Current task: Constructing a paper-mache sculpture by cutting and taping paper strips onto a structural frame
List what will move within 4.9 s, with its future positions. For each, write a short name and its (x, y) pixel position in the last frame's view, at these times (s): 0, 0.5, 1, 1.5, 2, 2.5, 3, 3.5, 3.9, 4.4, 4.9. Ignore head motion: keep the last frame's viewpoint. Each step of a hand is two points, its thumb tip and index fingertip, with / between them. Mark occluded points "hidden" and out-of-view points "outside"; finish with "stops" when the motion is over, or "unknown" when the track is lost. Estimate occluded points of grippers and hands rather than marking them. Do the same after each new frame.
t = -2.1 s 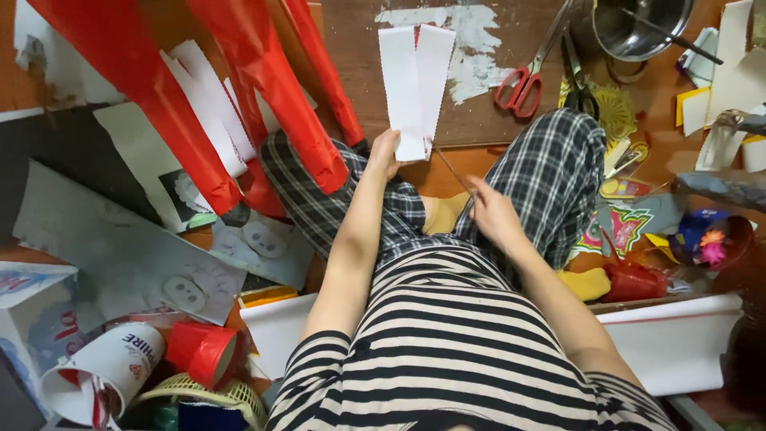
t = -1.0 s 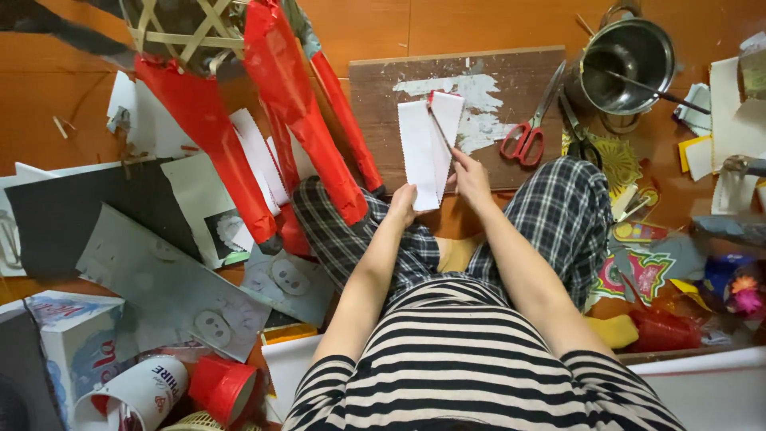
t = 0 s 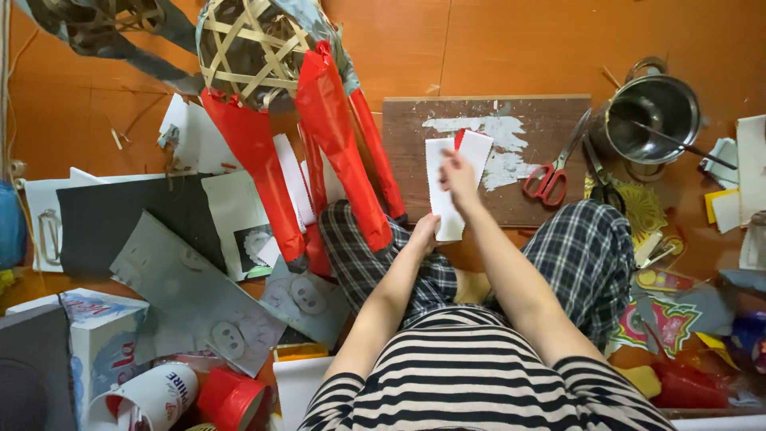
bamboo horse frame with red paper legs: (281, 102) (281, 102) (281, 102) (281, 102) (281, 102) (281, 102) (261, 79) (249, 82) (254, 77) (239, 51) (236, 62)
thin glue stick: (517, 152) (622, 156) (651, 145) (651, 145) (651, 145) (651, 145) (651, 145) (651, 145) (651, 145) (651, 145) (616, 129)
red and white paper strip: (443, 192) (456, 196) (456, 173) (341, 168) (278, 83) (287, 79) (284, 83) (272, 89) (271, 83) (223, 54) (223, 54)
red and white paper strip: (474, 158) (474, 158) (474, 158) (474, 158) (474, 158) (474, 158) (474, 158) (474, 158) (474, 158) (474, 158) (443, 171)
left hand: (446, 210)/(442, 208) (458, 211)/(456, 193) (449, 195)/(429, 163) (265, 191)/(253, 190) (195, 119)/(210, 121) (208, 98)/(222, 102) (182, 99)/(202, 99) (157, 163)/(179, 152) (191, 147)/(211, 134) (284, 176)/(302, 166) (430, 207)/(407, 193)
right hand: (449, 161)/(446, 149) (638, 162)/(624, 155) (469, 192)/(465, 184) (413, 174)/(403, 166) (343, 40)/(344, 52) (332, 35)/(338, 56) (345, 47)/(349, 53) (332, 52)/(318, 21) (302, 43)/(299, 38) (396, 141)/(398, 130) (615, 145)/(627, 131)

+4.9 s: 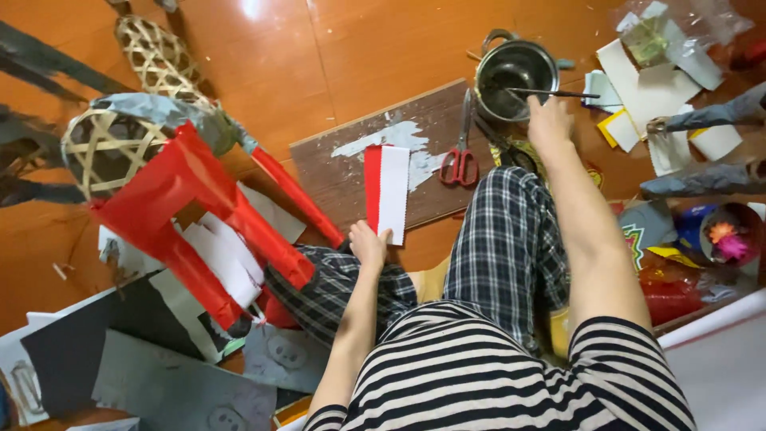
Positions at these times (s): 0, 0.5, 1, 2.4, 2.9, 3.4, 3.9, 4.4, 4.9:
thin glue stick: (522, 101) (518, 102) (497, 128) (467, 82) (467, 82) (498, 120) (339, 196) (369, 239) (394, 250)
red and white paper strip: (393, 194) (389, 193) (378, 194) (350, 188) (346, 192) (342, 201) (336, 210) (327, 204) (326, 204)
left hand: (395, 229)/(369, 225) (379, 226)/(368, 225) (379, 218)/(375, 220) (374, 222)/(370, 226) (370, 219)/(363, 229) (366, 219)/(351, 217) (360, 228)/(352, 220) (360, 222)/(359, 223) (356, 224)/(360, 225)
right hand: (528, 114)/(531, 99) (530, 110)/(530, 113) (507, 162)/(509, 149) (358, 142)/(360, 111) (404, 95)/(414, 91) (520, 137)/(518, 129) (381, 206)/(371, 201) (409, 257)/(401, 240) (421, 262)/(409, 252)

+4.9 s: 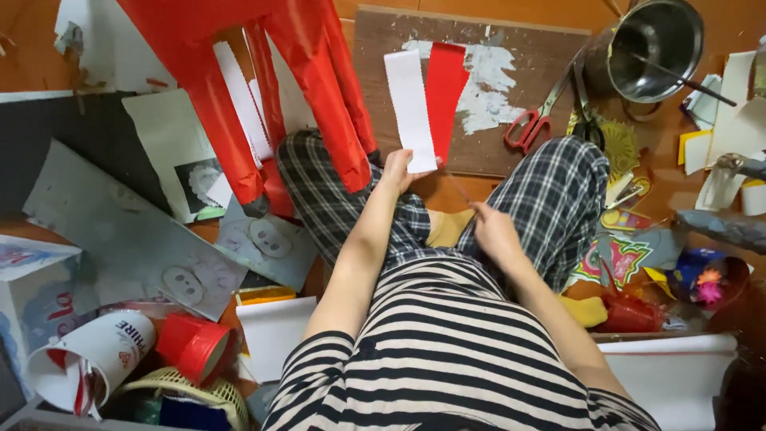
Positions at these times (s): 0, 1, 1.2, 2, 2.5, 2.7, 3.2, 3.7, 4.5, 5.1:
bamboo horse frame with red paper legs: (245, 42) (245, 42) (245, 42) (245, 42) (245, 42) (245, 42) (245, 42) outside outside outside
thin glue stick: (464, 195) (420, 90) (546, 103) (642, 66) stops
red and white paper strip: (410, 111) (420, 113) (415, 117) (420, 115) outside outside outside outside outside outside
left hand: (414, 145)/(412, 147) (423, 165)/(427, 164) (421, 162)/(426, 161) (429, 141)/(434, 140) outside outside outside outside outside outside
right hand: (477, 216)/(466, 200) (442, 123)/(437, 104) (536, 99)/(541, 86) (434, 132)/(426, 114) outside outside outside outside outside outside

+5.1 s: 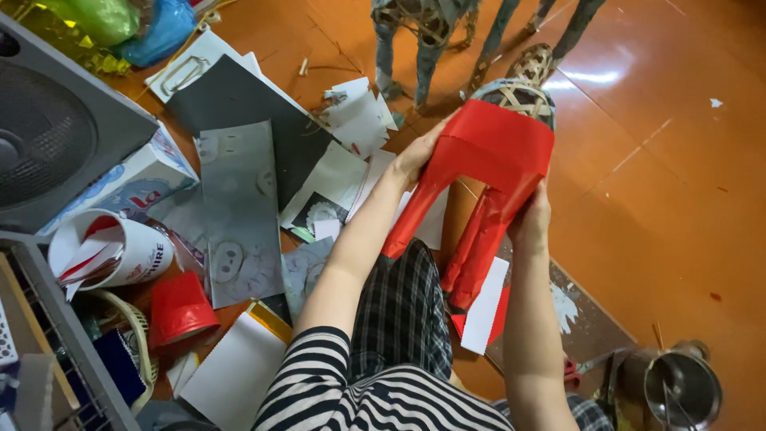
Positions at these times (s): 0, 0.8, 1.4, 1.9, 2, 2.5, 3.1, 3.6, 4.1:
bamboo horse frame with red paper legs: (493, 150) (496, 134) stops
thin glue stick: (668, 405) (668, 405) (635, 370) (576, 372) (559, 319) (518, 269) (471, 339) (521, 286) (524, 278)
red and white paper strip: (503, 129) (513, 114) stops
red and white paper strip: (485, 305) (485, 305) (484, 287) (496, 278) (496, 280) (485, 283) (484, 277) (484, 289) (489, 288)
left hand: (421, 115)/(421, 100) (454, 304)/(451, 295) (466, 306)/(464, 279) (471, 302)/(468, 291) (471, 301)/(469, 285) (469, 302)/(465, 297) (466, 289)/(464, 289) (466, 301)/(462, 301) (472, 298)/(465, 299)
right hand: (536, 170)/(530, 157) (565, 329)/(564, 334) (628, 395)/(627, 384) (572, 375)/(570, 362) (548, 357)/(544, 345) (508, 309)/(509, 294) (463, 373)/(461, 357) (497, 318)/(499, 306) (494, 308)/(501, 292)

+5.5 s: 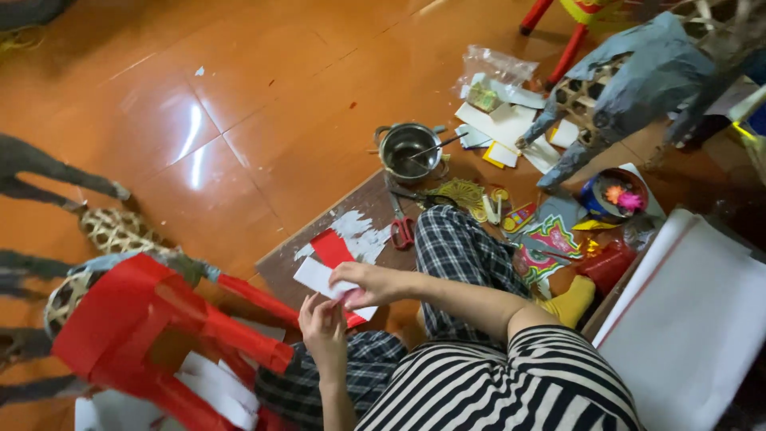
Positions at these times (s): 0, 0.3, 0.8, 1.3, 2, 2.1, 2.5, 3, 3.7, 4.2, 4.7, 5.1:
bamboo horse frame with red paper legs: (132, 323) (132, 323) (132, 323) (142, 310) (148, 312) (150, 312) (126, 310) (121, 314) (128, 312) (279, 196) (301, 195) (302, 199)
red and white paper strip: (341, 291) (314, 325) (155, 317) (115, 293) (116, 294) (116, 293) (95, 292) (93, 295) (96, 289) hidden hidden hidden
left hand: (344, 311)/(337, 305) (291, 354)/(283, 353) (97, 418)/outside (60, 378)/(39, 356) (78, 374)/(78, 345) (73, 376)/(74, 346) (52, 385)/(62, 349) (56, 383)/(74, 345) (212, 387)/(171, 381) (283, 267)/(278, 261) (301, 262)/(296, 258) (297, 256)/(282, 247)
right hand: (349, 305)/(338, 291) (350, 289)/(338, 291) (208, 245)/(209, 249) (153, 245)/(126, 232) (153, 259)/(153, 257) (156, 255)/(166, 256) (153, 255)/(141, 242) (158, 267)/(153, 244) (255, 357)/(228, 306) (324, 246)/(320, 232) (354, 245)/(356, 235) (352, 241)/(353, 231)

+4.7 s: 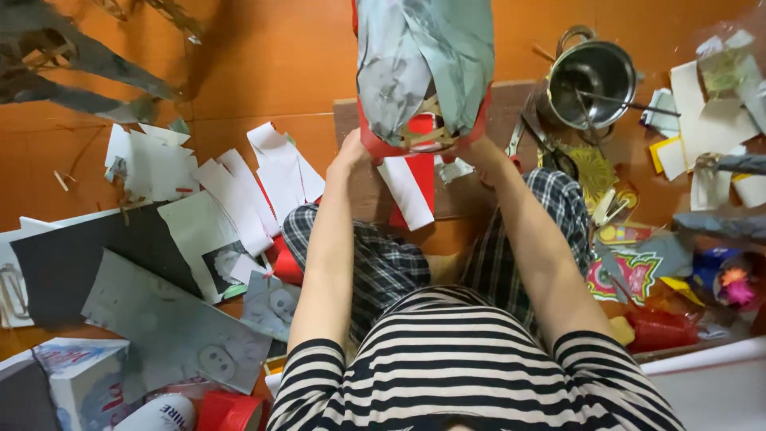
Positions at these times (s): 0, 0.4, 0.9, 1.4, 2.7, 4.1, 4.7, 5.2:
thin glue stick: (588, 117) (588, 117) (588, 117) (588, 117) (588, 117) (531, 213) (438, 176) (428, 212)
red and white paper strip: (406, 194) (406, 194) (406, 194) (406, 194) (403, 181) (426, 191) (415, 192) (410, 188)
left hand: (385, 151)/(381, 141) (392, 149)/(382, 128) (400, 152)/(381, 117) (388, 161)/(365, 120) (420, 196)/(391, 192) (423, 201)/(422, 168) (414, 202)/(413, 187) (408, 195)/(410, 193)
right hand: (439, 160)/(447, 152) (441, 157)/(448, 147) (433, 158)/(441, 139) (450, 149)/(457, 125) (573, 130)/(589, 106) (542, 226)/(533, 226) (463, 202)/(456, 188) (456, 242)/(447, 226)

